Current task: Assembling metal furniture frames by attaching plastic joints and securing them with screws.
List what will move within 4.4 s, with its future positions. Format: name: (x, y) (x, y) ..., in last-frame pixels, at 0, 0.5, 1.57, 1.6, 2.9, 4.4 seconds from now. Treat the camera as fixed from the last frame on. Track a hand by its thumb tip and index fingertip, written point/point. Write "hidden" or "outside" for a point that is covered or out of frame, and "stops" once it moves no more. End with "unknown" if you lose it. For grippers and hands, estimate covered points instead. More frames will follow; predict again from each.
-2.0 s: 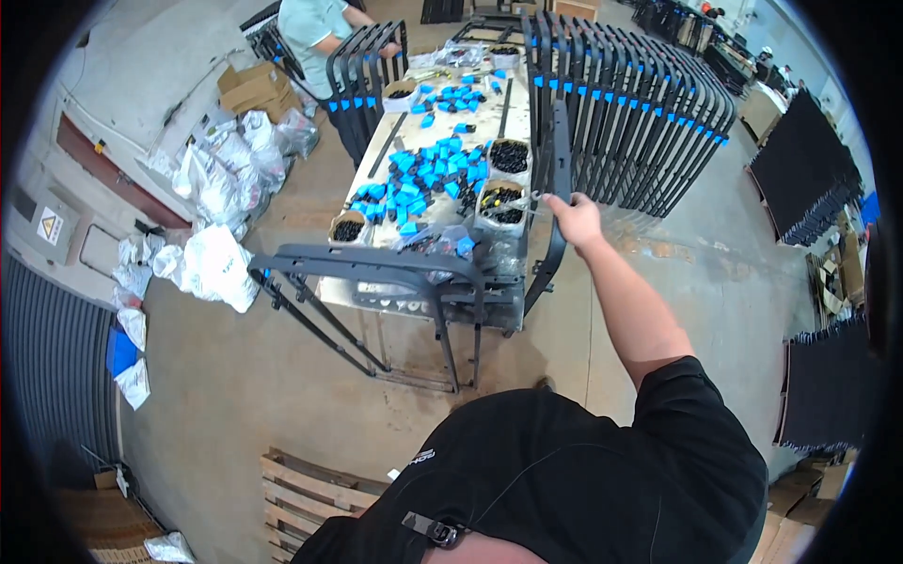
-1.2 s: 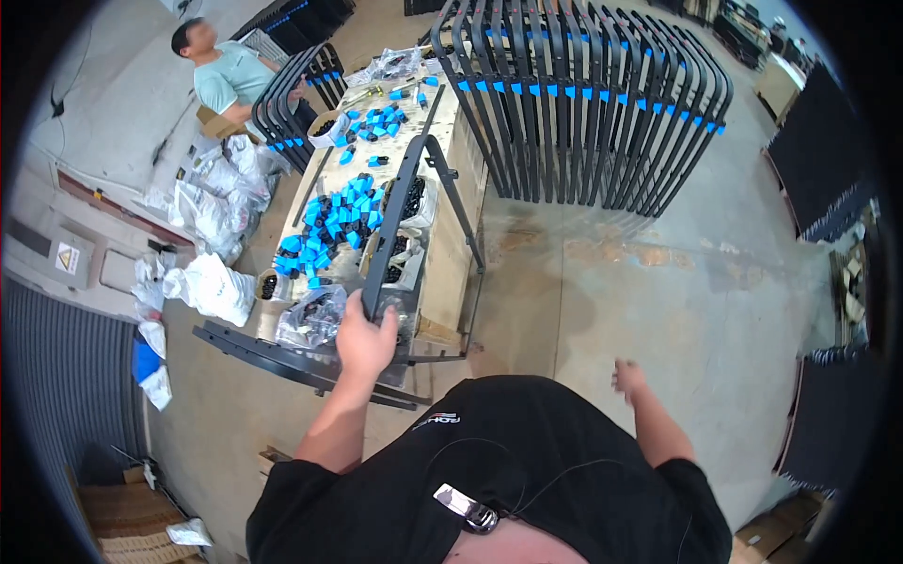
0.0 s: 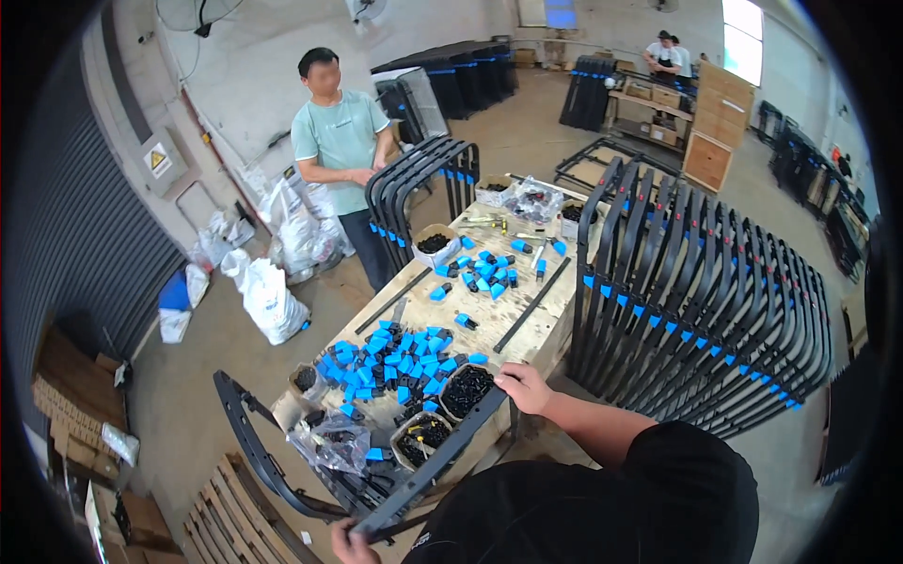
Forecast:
black U-shaped metal frame: (435, 462) (450, 441) (431, 421) stops
left hand: (363, 526)/(353, 521) (345, 514)/(356, 515) (397, 434)/(385, 448) (398, 433)/(386, 448) (396, 436)/(384, 446) (428, 446)/(415, 440)
right hand: (498, 379)/(500, 385) (502, 360)/(510, 369) (487, 412)/(483, 402) (479, 404)/(474, 395) (492, 404)/(491, 408) (612, 399)/(618, 401)

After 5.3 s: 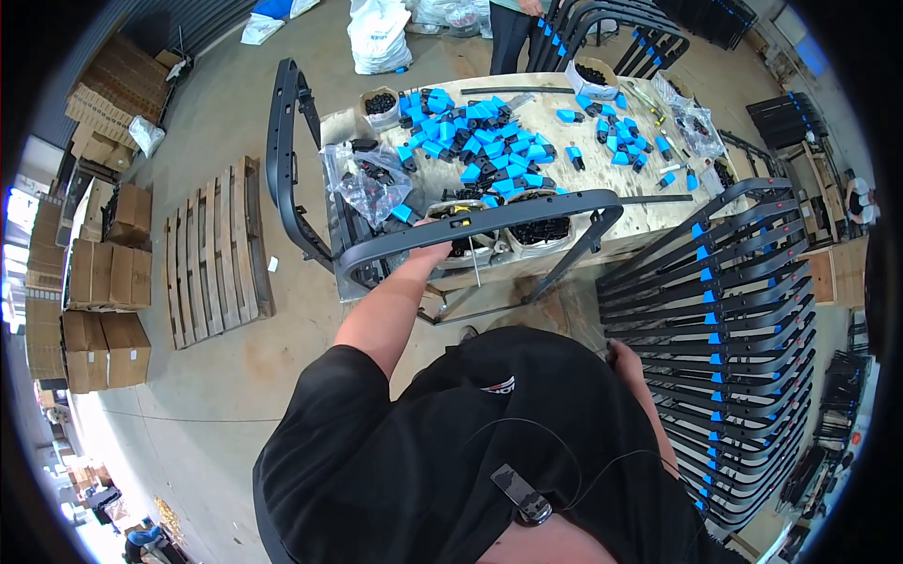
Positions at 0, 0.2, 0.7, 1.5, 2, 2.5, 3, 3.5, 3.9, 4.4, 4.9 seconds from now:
blue and black plastic joint: hidden hidden hidden hidden (548, 155) (598, 132) (610, 245) (547, 273) (563, 311) (570, 284) (539, 288)
blue and black plastic joint: hidden hidden hidden hidden hidden (588, 151) (596, 275) (527, 310) (548, 313) (570, 315) (526, 311)
handful of small black screws and nuts: hidden hidden (547, 281) (636, 304) (653, 349) (648, 317) (635, 284) (585, 306) (601, 291) (617, 275) (630, 278)
left hand: (448, 227)/(448, 226) (453, 232)/(450, 236) (536, 278)/(538, 271) (584, 153)/(575, 148) (542, 172)/(540, 154) (607, 135)/(595, 131) (609, 242)/(595, 226) (544, 278)/(535, 262) (562, 328)/(572, 272) (590, 313)/(578, 287) (540, 280)/(526, 267)
right hand: (612, 343)/(613, 355) (599, 321)/(598, 330) (559, 266)/(543, 270) (635, 295)/(629, 292) (654, 339)/(649, 336) (648, 308)/(645, 306) (633, 254)/(632, 282) (575, 277)/(573, 291) (573, 305)/(581, 311) (601, 256)/(614, 270) (628, 269)/(622, 268)

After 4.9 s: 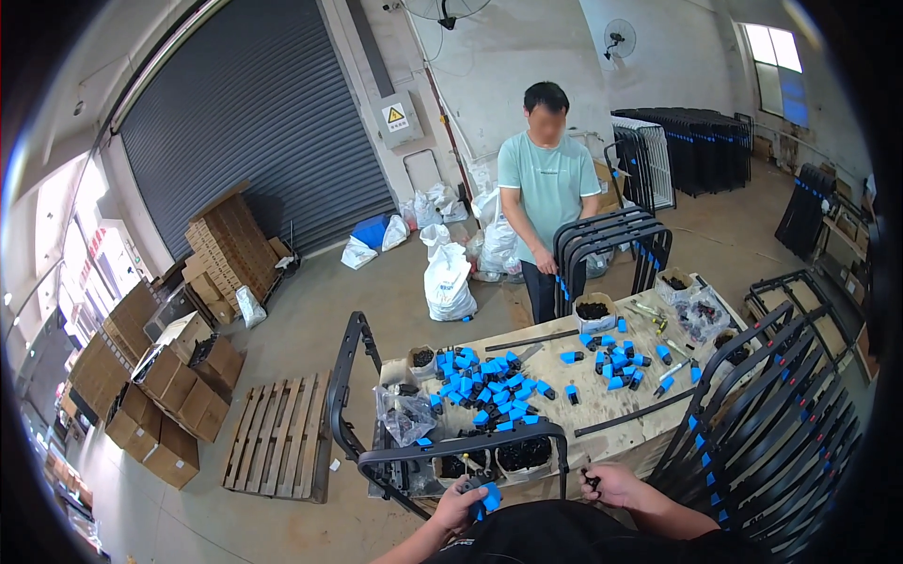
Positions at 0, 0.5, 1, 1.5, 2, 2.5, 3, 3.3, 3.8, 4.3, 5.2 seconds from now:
blue and black plastic joint: (490, 496) (485, 496) (488, 499) (534, 489) (561, 493) (567, 487) (569, 481) (569, 481) (567, 482) (567, 470) (567, 470)
blue and black plastic joint: (477, 512) (476, 512) (479, 511) (513, 500) (538, 506) (549, 504) (553, 504) (553, 505) (553, 505) (540, 509) hidden
handful of small black screws and nuts: (591, 482) (585, 490) (593, 504) (609, 508) (615, 497) (585, 479) (585, 475) (583, 476) (583, 477) (584, 477) (572, 486)
left hand: (485, 489)/(483, 482) (482, 493)/(481, 480) (482, 488)/(492, 483) (528, 484)/(529, 483) (561, 495)/(558, 493) (570, 491)/(563, 485) (569, 489)/(564, 481) (565, 493)/(562, 485) (567, 490)/(563, 483) (554, 488)/(548, 490) (569, 490)/(569, 484)
right hand: (588, 475)/(582, 475) (580, 481)/(573, 478) (590, 493)/(588, 494) (609, 496)/(601, 495) (613, 486)/(607, 486) (581, 467)/(577, 469) (577, 464)/(573, 467) (573, 463)/(574, 470) (568, 461)/(568, 475) (584, 451)/(571, 472) (574, 459)/(559, 479)

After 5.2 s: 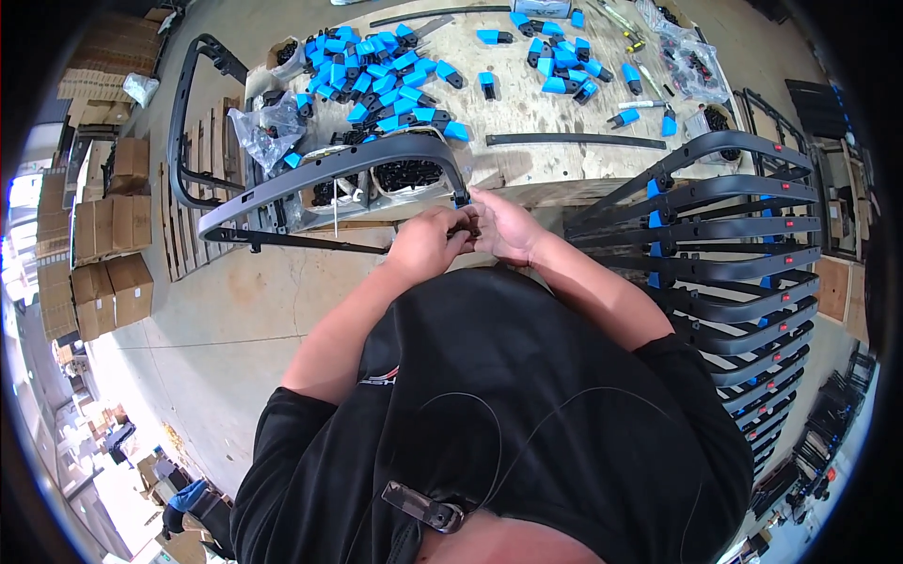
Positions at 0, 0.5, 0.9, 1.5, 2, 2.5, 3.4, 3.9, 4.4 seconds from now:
blue and black plastic joint: hidden hidden (432, 244) (438, 244) (440, 236) (439, 237) (442, 233) (447, 239) (361, 265)
handful of small black screws and nuts: (470, 230) (478, 236) hidden hidden hidden hidden hidden (473, 255) hidden
left hand: (464, 237)/(465, 226) (457, 232)/(453, 223) (442, 198)/(445, 214) (448, 188)/(450, 208) (447, 194)/(451, 204) (444, 189)/(451, 205) (448, 195)/(450, 205) (464, 246)/(451, 234) (356, 218)/(365, 232)
right hand: (475, 189)/(451, 216) (462, 219)/(460, 227) (467, 200)/(471, 206) (467, 204)/(478, 206) (466, 204)/(478, 206) (464, 205)/(476, 207) (465, 204)/(477, 205) (462, 214)/(450, 237) (385, 230)/(390, 238)

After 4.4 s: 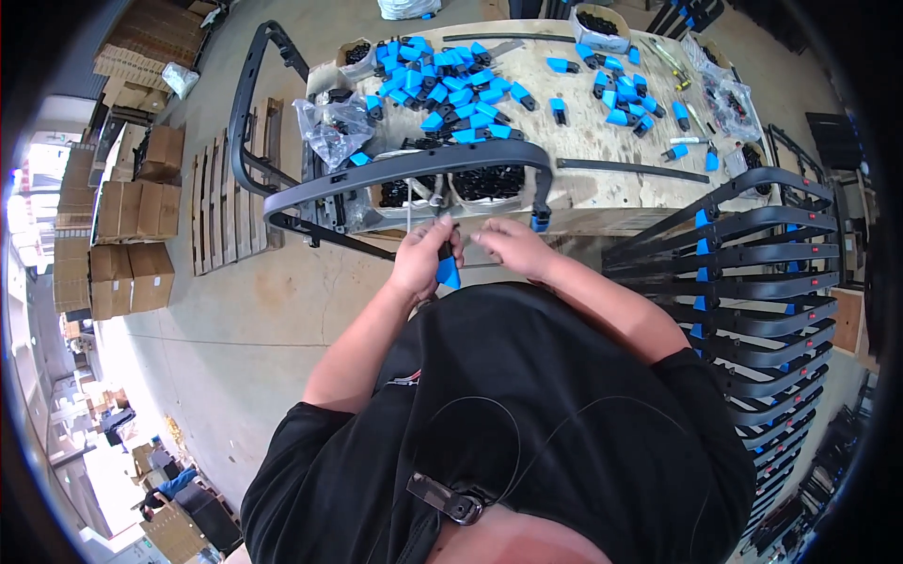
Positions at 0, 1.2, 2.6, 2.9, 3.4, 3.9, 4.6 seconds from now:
blue and black plastic joint: (447, 268) (340, 263) (340, 254) (337, 258) (333, 263) stops
left hand: (447, 220)/(453, 235) (318, 250)/(322, 254) (311, 247)/(316, 244) (312, 242)/(318, 244) (321, 242)/(325, 245) (315, 256)/(320, 243) (318, 262)/(322, 248)
right hand: (472, 236)/(473, 245) (329, 277)/(346, 257) (331, 268)/(344, 248) (327, 264)/(340, 248) (324, 261)/(336, 252) stops

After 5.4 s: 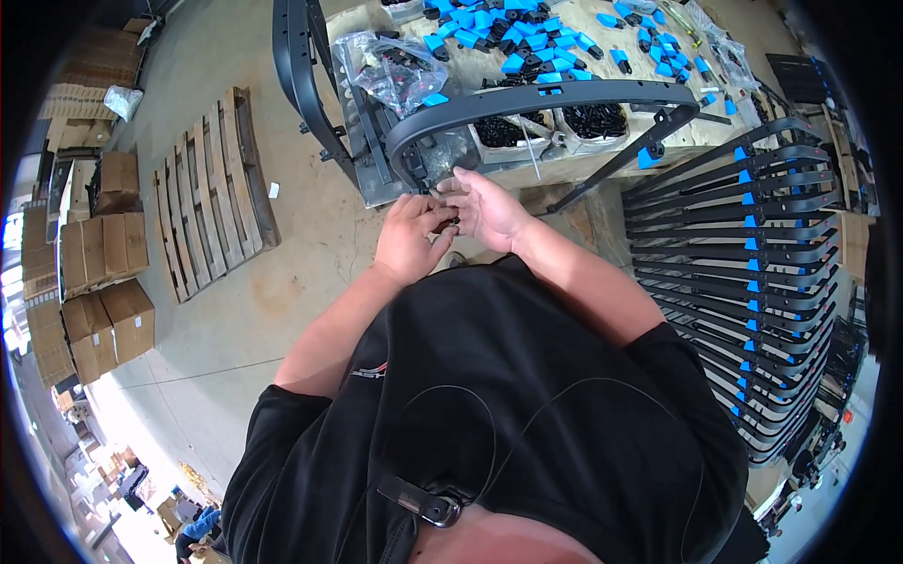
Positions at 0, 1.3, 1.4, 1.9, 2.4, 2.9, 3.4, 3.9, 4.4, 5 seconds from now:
left hand: (449, 231)/(451, 216) (413, 200)/(405, 208) stops
right hand: (460, 171)/(442, 191) (429, 194)/(429, 192) (429, 196)/(429, 194) (433, 197)/(431, 189) (433, 197)/(431, 191) (432, 197)/(429, 174) (431, 194)/(431, 178) (430, 187)/(433, 201) (433, 199)/(432, 190) (432, 197)/(430, 193)

